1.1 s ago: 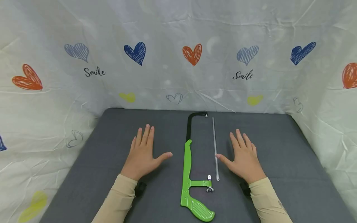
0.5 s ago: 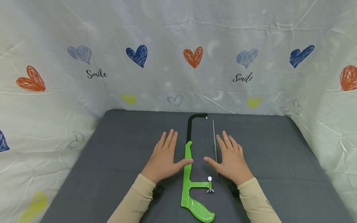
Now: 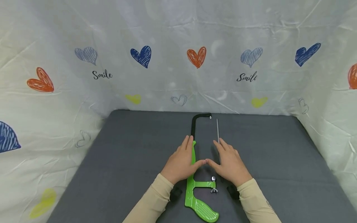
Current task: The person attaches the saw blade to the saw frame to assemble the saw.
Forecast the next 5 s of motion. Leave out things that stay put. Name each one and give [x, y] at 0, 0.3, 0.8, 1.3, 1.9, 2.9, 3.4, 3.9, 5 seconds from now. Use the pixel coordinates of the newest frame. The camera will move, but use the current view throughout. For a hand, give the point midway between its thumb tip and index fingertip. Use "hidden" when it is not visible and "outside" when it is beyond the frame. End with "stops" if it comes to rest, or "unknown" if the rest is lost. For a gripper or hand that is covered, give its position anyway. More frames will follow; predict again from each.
thin metal saw blade: [218, 140] [218, 140] [218, 140] [219, 147] [220, 146] [220, 146] [216, 147] [215, 147] [213, 145]
left hand: [188, 146] [186, 148] [183, 152] stops
right hand: [199, 148] [201, 149] [209, 154] [209, 158] [214, 159] [211, 153] [208, 154] [207, 154] [204, 151]

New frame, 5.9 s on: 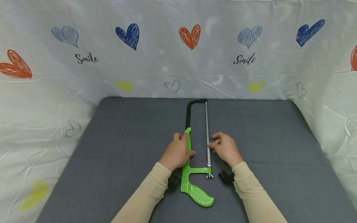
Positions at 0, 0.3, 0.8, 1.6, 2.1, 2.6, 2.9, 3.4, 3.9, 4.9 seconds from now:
left hand: [181, 141] [183, 154] [183, 162] stops
right hand: [199, 139] [198, 151] [200, 171] stops

